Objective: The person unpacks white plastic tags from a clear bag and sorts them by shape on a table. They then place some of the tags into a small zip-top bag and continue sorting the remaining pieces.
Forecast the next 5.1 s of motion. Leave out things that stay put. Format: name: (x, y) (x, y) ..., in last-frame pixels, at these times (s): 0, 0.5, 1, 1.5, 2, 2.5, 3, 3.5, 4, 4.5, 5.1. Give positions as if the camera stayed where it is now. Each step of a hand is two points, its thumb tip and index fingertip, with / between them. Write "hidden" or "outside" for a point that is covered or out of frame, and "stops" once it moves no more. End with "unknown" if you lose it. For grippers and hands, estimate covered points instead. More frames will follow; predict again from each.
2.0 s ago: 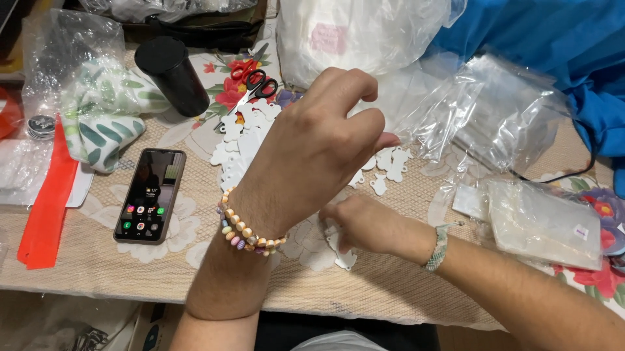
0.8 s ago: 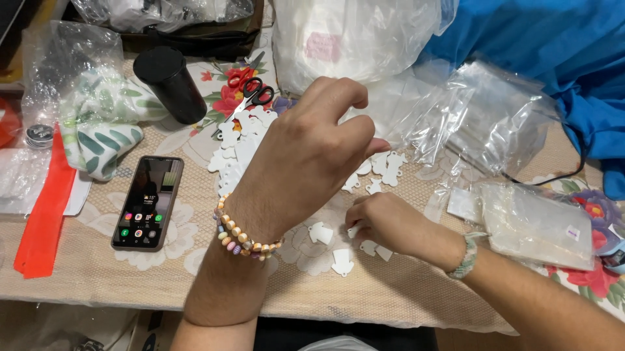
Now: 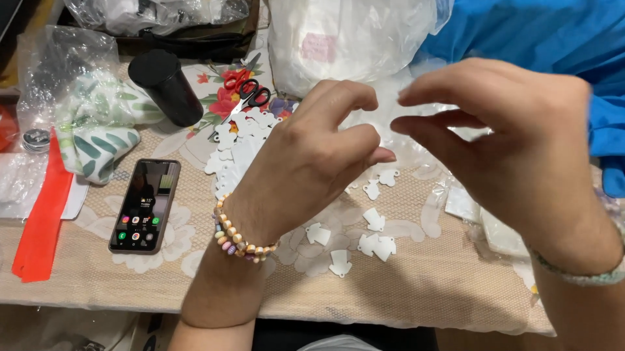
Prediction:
clear zip-top bag: (376, 156) (360, 147) (362, 149) (361, 148) (379, 165) (384, 163) (381, 158) (373, 155) (370, 158) (370, 159) (377, 159)
bunch of white shirt-shaped tags: (330, 250) (327, 249) (338, 263) (350, 260) (404, 139) (402, 136) hidden hidden hidden hidden hidden
bunch of white shirt-shaped tags: (377, 245) (377, 245) (377, 245) (377, 245) (377, 245) (377, 245) (377, 245) (378, 243) (374, 245) (374, 244) (385, 257)
left hand: (394, 154)/(350, 151) (381, 132)/(336, 137) (383, 135)/(334, 138) (379, 137)/(334, 139) (402, 175)/(371, 154) (402, 175)/(369, 166) (395, 167)/(349, 166) (385, 147)/(342, 152) (384, 147)/(339, 152) (388, 148)/(341, 153) (392, 157)/(347, 156)
right hand: (386, 120)/(409, 103) (319, 247)/(327, 229) (351, 269)/(335, 258) (354, 272)/(343, 266) (399, 156)/(408, 142) (404, 155)/(408, 145) (441, 141)/(457, 123) (364, 228)/(384, 219) (385, 260)/(380, 240) (374, 263)/(371, 239) (381, 268)/(378, 260)

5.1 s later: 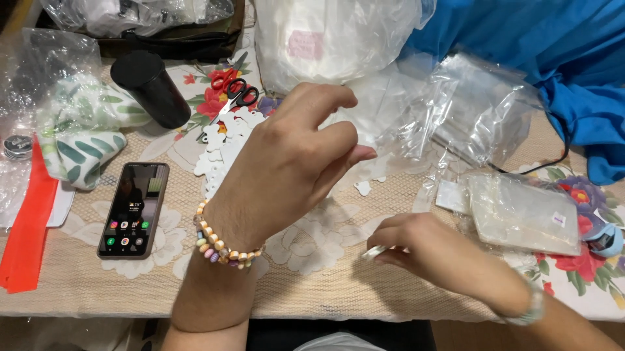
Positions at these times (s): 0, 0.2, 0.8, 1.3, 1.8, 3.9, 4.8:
clear zip-top bag: (359, 154) (378, 167) (378, 171) (331, 161) (329, 173) (110, 108) (110, 108)
bunch of white shirt-shaped tags: (375, 252) (471, 201) hidden hidden hidden hidden hidden
left hand: (374, 151)/(329, 152) (399, 186)/(347, 178) (394, 183)/(352, 177) (333, 150)/(325, 89) (324, 195)/(336, 175) (235, 135)/(222, 111) (214, 137)/(219, 131)
right hand: (372, 263)/(369, 255) (465, 211)/(445, 192) (436, 147)/(454, 111) (359, 175)/(360, 166) (344, 168)/(366, 166) unknown

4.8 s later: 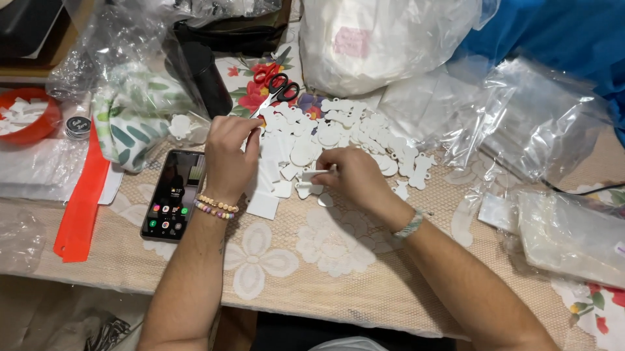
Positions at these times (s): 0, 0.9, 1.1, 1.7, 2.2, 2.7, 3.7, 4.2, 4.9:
stack of white rectangular tags: (312, 176) (281, 133) (179, 129) (182, 129) (310, 158) (352, 194) (371, 197) (380, 210) (367, 229)
small bunch of white rectangular tags: (264, 198) (257, 193) (255, 192) (252, 187) (363, 169) (377, 189) hidden hidden hidden
left hand: (257, 130)/(262, 125) (269, 125)/(300, 111) (141, 122)/(189, 96) (137, 126)/(186, 97) (290, 142)/(319, 137) (344, 164)/(369, 174) (368, 192)/(378, 181) (397, 212)/(375, 178) (395, 232)/(395, 213)
right hand: (313, 183)/(319, 173) (312, 215)/(313, 199) (258, 218)/(251, 164) (266, 197)/(251, 171) (364, 172)/(358, 157) (373, 195)/(374, 176) (374, 203)/(377, 172) (368, 232)/(365, 186) (365, 257)/(350, 203)

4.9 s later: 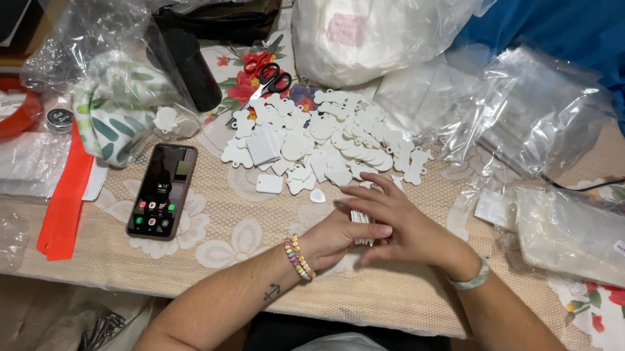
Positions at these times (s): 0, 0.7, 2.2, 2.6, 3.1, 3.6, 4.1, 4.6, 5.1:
stack of white rectangular tags: (361, 227) (363, 222) (359, 209) (362, 205) (363, 203) (363, 213) (368, 227) stops
few white rectangular tags: (263, 146) (260, 146) (394, 194) (403, 189) (401, 197) hidden hidden hidden hidden
left hand: (390, 231)/(391, 211) (391, 238)/(386, 221) (373, 192)/(389, 208) (375, 203)/(385, 207) (373, 207)/(381, 201) (382, 219)/(383, 193) (391, 229)/(391, 201) (397, 250)/(394, 234) (395, 243)/(393, 228)
right hand: (358, 257)/(344, 201) (263, 165)/(264, 132) (388, 212)/(386, 189) (394, 206)/(396, 181) (389, 212)/(393, 180) (355, 253)/(356, 186) (352, 240)/(353, 200) (323, 177)/(321, 161) (326, 156)/(326, 147)

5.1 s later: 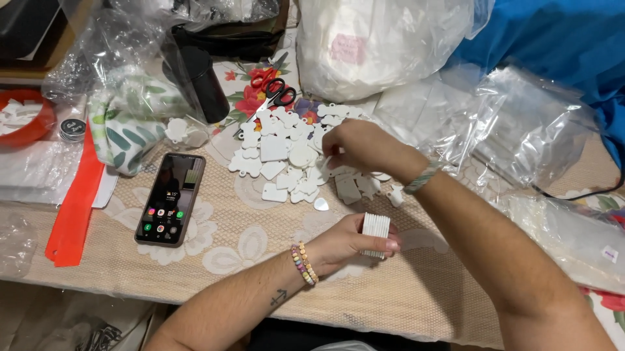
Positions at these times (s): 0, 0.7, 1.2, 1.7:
stack of white rectangular tags: (375, 235) (353, 208) (367, 221) (373, 238)
single white rectangular tag: (325, 166) (382, 208) hidden hidden
left hand: (398, 247)/(396, 234) (368, 201)/(378, 195) (387, 222)/(393, 210) (397, 237)/(400, 219)
right hand: (330, 165)/(330, 157) (389, 221)/(395, 219) (358, 242)/(368, 189) (352, 250)/(354, 213)

